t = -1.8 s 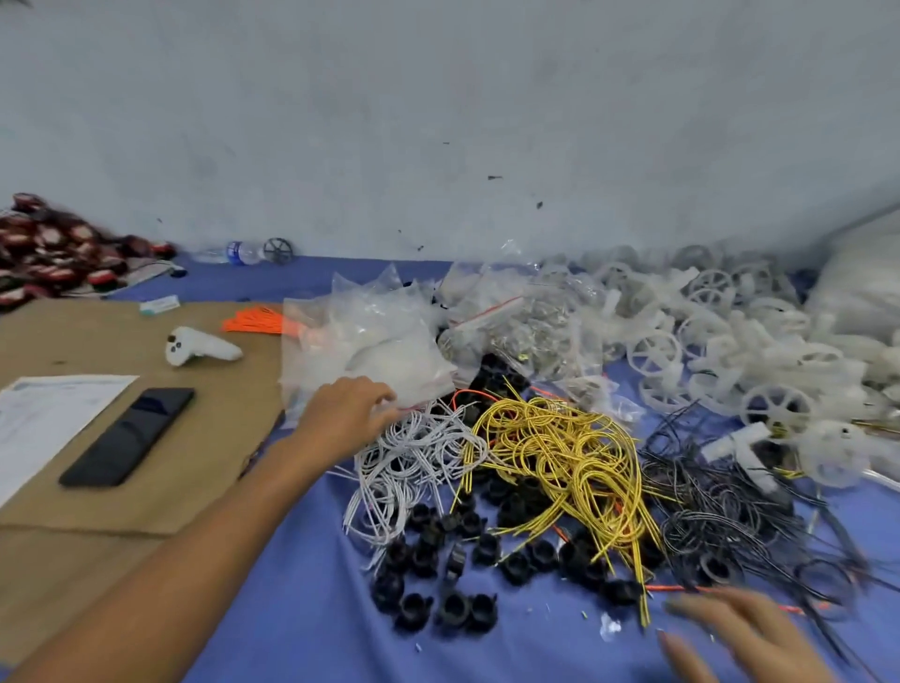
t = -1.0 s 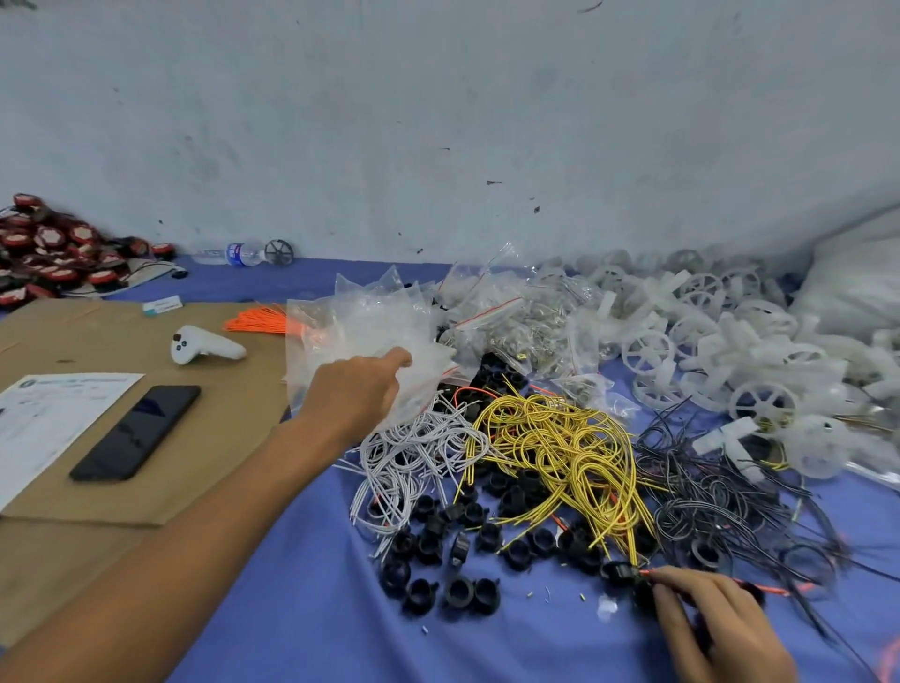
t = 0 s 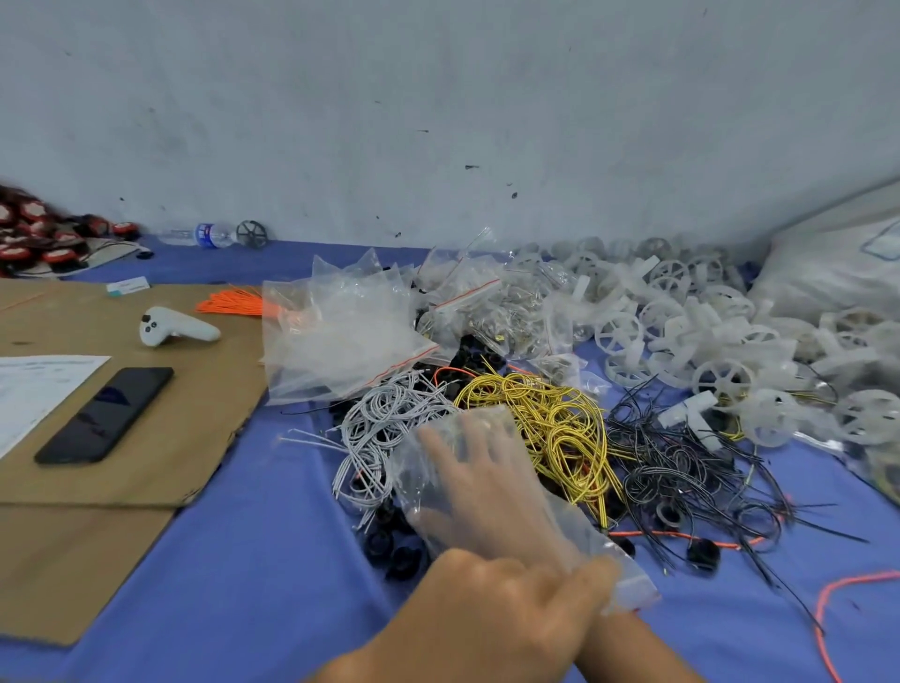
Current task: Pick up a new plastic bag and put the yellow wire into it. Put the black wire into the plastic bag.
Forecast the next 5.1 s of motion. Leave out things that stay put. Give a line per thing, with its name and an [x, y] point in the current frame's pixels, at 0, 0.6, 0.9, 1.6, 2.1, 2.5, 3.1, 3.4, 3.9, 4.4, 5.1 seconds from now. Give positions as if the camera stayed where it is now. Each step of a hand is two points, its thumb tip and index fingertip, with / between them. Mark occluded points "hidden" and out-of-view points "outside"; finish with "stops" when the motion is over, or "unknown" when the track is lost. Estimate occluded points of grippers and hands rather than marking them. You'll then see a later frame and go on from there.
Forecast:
clear zip bag with red seal: [506, 507] [436, 423] [443, 433] [451, 444] [454, 441] [459, 442] [434, 434] [458, 443] [479, 458] stops
coiled yellow wire: hidden hidden [576, 444] [658, 377] [692, 351] [627, 341] [487, 456] [444, 422] [496, 432] [505, 444] [509, 448]
left hand: [562, 587]/[593, 629] [407, 387]/[435, 357] [417, 394]/[446, 368] [438, 405]/[462, 382] [454, 411]/[474, 386] [462, 406]/[477, 383] [470, 411]/[479, 385] [490, 450]/[511, 420] [474, 402]/[485, 387] [465, 403]/[477, 390] [475, 413]/[486, 397]
right hand: [422, 495]/[423, 422] [516, 461]/[504, 454] [571, 443]/[583, 465] [682, 377]/[670, 375] [728, 359]/[715, 348] [651, 344]/[627, 342] [505, 442]/[488, 436] [502, 414]/[527, 400] [619, 455]/[621, 432] [555, 413]/[540, 403] [662, 468]/[651, 460]

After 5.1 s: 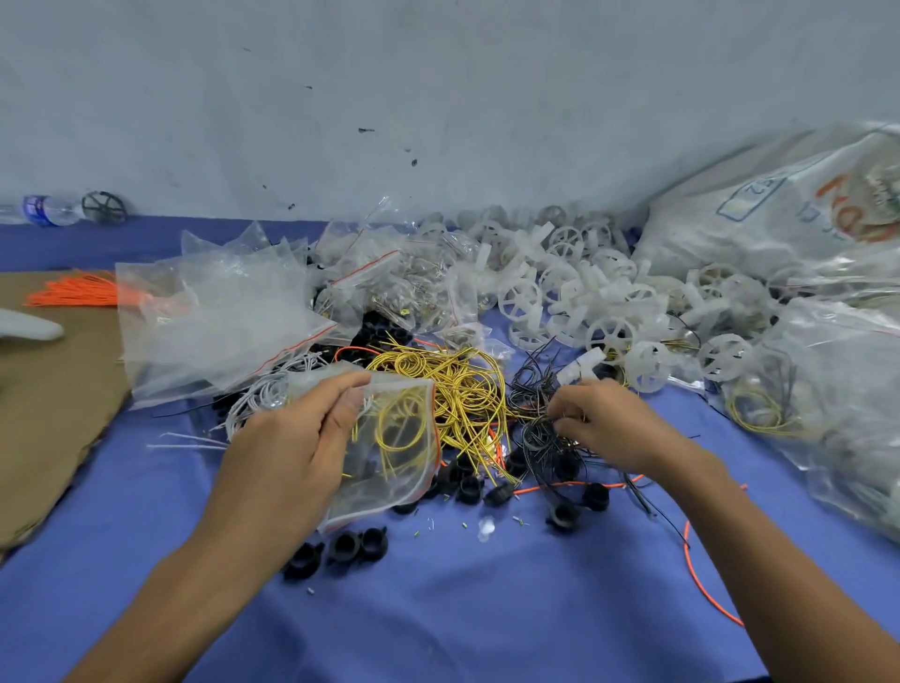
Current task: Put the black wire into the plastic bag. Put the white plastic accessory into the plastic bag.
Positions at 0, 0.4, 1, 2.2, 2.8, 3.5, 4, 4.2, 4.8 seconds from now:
clear zip bag with red seal: [368, 439] [372, 444] [372, 444] [349, 430] [328, 422] [365, 435] [369, 428] [369, 433] [349, 425]
coiled yellow wire: [399, 425] [401, 428] [399, 429] [302, 438] [279, 425] [313, 404] [315, 403] [315, 414] [299, 429]
coiled black wire: [551, 430] [592, 321] [704, 133] [405, 494] [328, 429] [330, 414] [333, 411] [332, 420] hidden
white plastic spoked wheel: hidden hidden hidden hidden hidden [625, 342] [621, 319] [510, 484] [393, 476]
left hand: [357, 393]/[374, 374] [362, 393]/[380, 376] [365, 394]/[382, 373] [404, 471]/[419, 441] [360, 451]/[382, 403] [374, 435]/[396, 410] [381, 417]/[395, 384] [398, 423]/[416, 403] [379, 428]/[390, 387]
right hand: [558, 424]/[548, 417] [612, 328]/[610, 326] [700, 158]/[700, 162] [391, 479]/[354, 488] [377, 522]/[362, 527] [604, 380]/[590, 355] [637, 311]/[635, 323] [524, 460]/[521, 478] [405, 505]/[394, 427]

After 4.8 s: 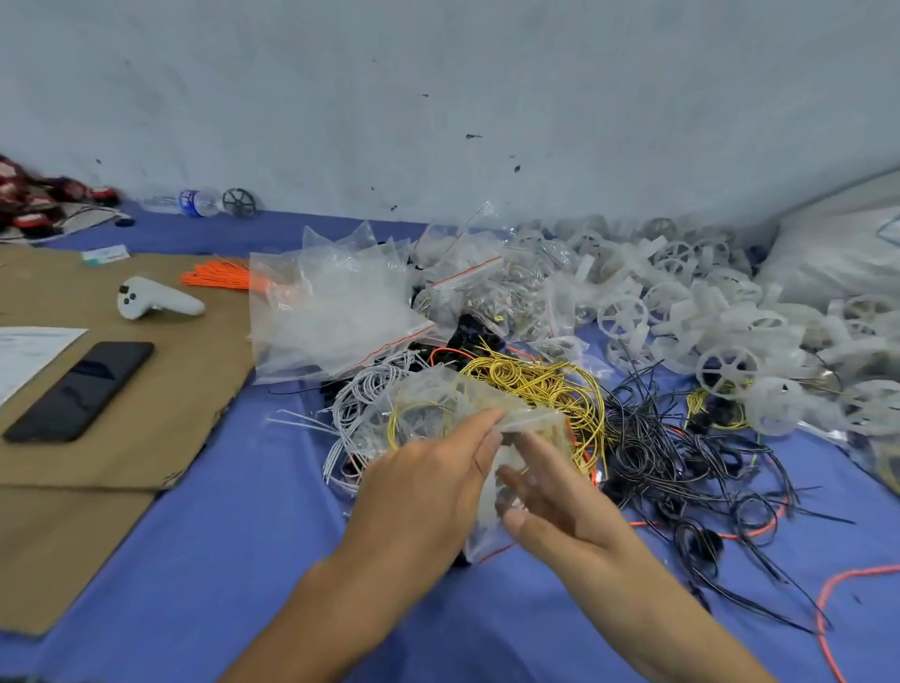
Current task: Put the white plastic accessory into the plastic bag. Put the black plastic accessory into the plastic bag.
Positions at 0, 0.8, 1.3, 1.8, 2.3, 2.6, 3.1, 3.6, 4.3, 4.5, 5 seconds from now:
clear zip bag with red seal: [464, 430] [521, 441] [518, 441] [493, 452] [456, 444] [445, 417] [472, 453] [453, 441] [471, 451] [469, 433] [454, 443]
coiled yellow wire: [418, 427] [438, 415] [451, 407] [436, 435] [409, 428] [391, 407] [409, 418] [405, 423] [409, 407] [409, 395] [400, 406]
white plastic spoked wheel: [499, 486] [503, 457] [503, 461] [466, 439] [426, 465] [413, 418] [433, 430] [428, 444] [427, 439] [427, 435] [418, 449]
white plastic spoked wheel: [727, 370] [727, 370] [726, 374] [660, 536] [459, 449] [446, 405] [469, 423] [463, 434] [465, 414] [462, 401] [455, 419]
black plastic ring: [697, 608] [697, 608] [697, 608] [697, 608] [697, 608] [697, 608] [728, 619] hidden hidden hidden hidden
small clear packet of metal hardware: hidden hidden hidden hidden hidden hidden hidden hidden [560, 344] [565, 337] [574, 311]
left hand: [497, 437]/[505, 397] [523, 412]/[540, 375] [522, 407]/[543, 388] [550, 451]/[551, 408] [562, 486]/[567, 454] [502, 412]/[515, 379] [517, 439]/[526, 407] [520, 459]/[527, 421] [512, 458]/[523, 399] [528, 449]/[556, 417] [530, 486]/[540, 454]
right hand: [511, 518]/[507, 438] [740, 350]/[715, 345] [732, 379]/[702, 369] [734, 598]/[673, 513] [502, 475]/[470, 446] [461, 447]/[441, 423] [689, 618]/[682, 587] [494, 552]/[505, 451] [586, 359]/[579, 350] [556, 337]/[559, 320] [598, 288]/[594, 293]

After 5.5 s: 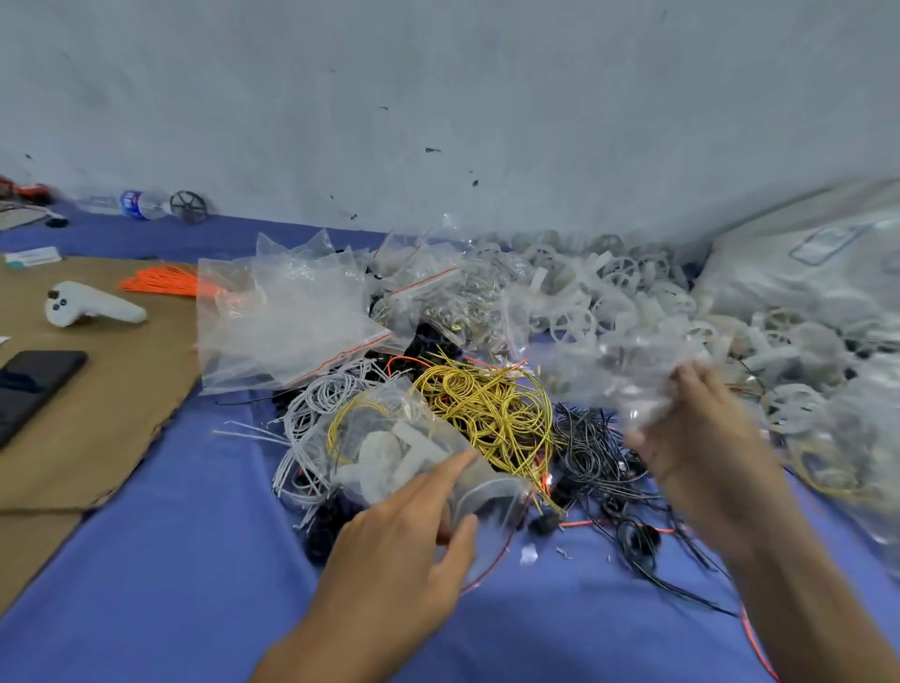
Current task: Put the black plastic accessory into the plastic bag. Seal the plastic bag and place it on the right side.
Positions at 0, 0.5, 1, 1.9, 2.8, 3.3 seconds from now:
clear zip bag with red seal: [422, 465] [415, 468] [415, 486] [475, 447] [496, 518] [492, 517]
coiled yellow wire: [360, 430] [352, 447] [353, 440] [456, 461] [477, 496] [480, 489]
coiled black wire: hidden hidden hidden [471, 529] [486, 596] [484, 589]
white plastic spoked wheel: [375, 465] [376, 468] [373, 472] [451, 489] [477, 558] [471, 551]
white plastic spoked wheel: [416, 449] [411, 452] [419, 459] [496, 478] [515, 545] [513, 539]
small clear packet of metal hardware: [619, 373] [509, 516] [445, 500] hidden hidden hidden
left hand: [485, 522]/[480, 438] [475, 481]/[477, 459] [414, 651]/[438, 567] [378, 337]/[376, 328] [424, 402]/[428, 403] [433, 411]/[429, 397]
right hand: [674, 365]/[665, 369] [527, 529]/[509, 508] [484, 540]/[476, 557] [593, 315]/[590, 332] [428, 415]/[444, 409] [445, 407]/[462, 400]

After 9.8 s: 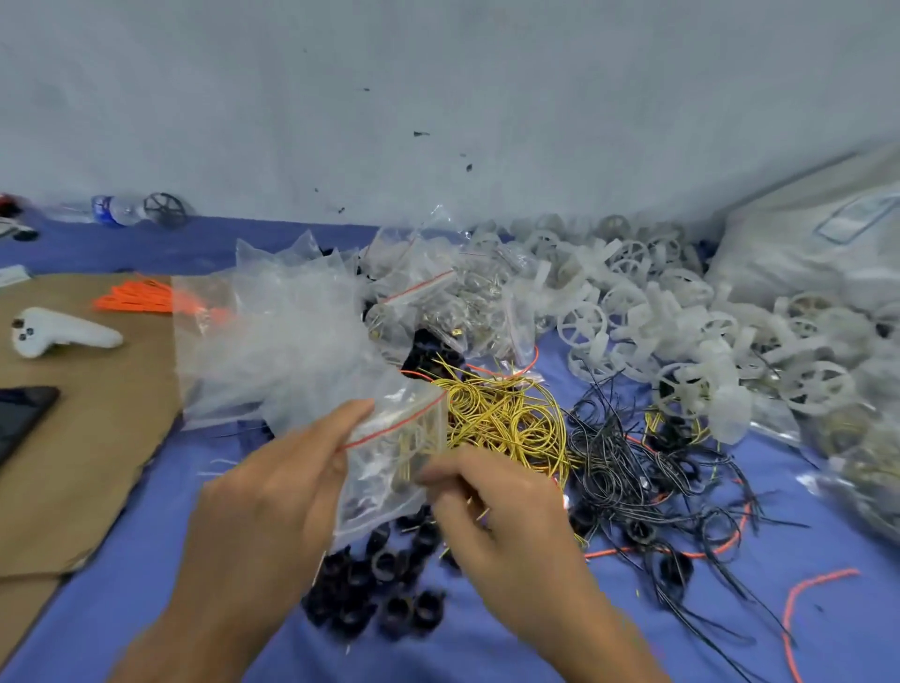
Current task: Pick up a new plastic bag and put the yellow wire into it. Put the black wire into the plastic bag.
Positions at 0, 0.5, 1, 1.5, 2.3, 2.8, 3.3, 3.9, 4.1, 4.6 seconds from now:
clear zip bag with red seal: [368, 444] [359, 442] [374, 438] [396, 430] [395, 447] [420, 463] [434, 469] [403, 453] [400, 415] [313, 279]
coiled yellow wire: hidden [481, 467] [540, 427] [466, 449] [425, 453] [455, 467] [462, 464] [388, 442] [361, 405] [297, 315]
coiled black wire: hidden hidden hidden hidden hidden [625, 480] [623, 476] [443, 453] [385, 445] [297, 304]
left hand: [338, 444]/[367, 399] [364, 440]/[386, 402] [388, 434]/[405, 399] [474, 467]/[477, 428] [407, 422]/[421, 385] [431, 440]/[445, 406] [452, 440]/[463, 405] [432, 465]/[449, 416] [363, 367]/[388, 354] [247, 197]/[276, 197]
right hand: [438, 483]/[414, 476] [496, 488]/[454, 462] [591, 405]/[570, 393] [494, 488]/[465, 458] [425, 489]/[393, 492] [611, 483]/[611, 484] [643, 440]/[622, 452] [479, 488]/[443, 479] [398, 459]/[370, 421] [374, 486]/[362, 467]

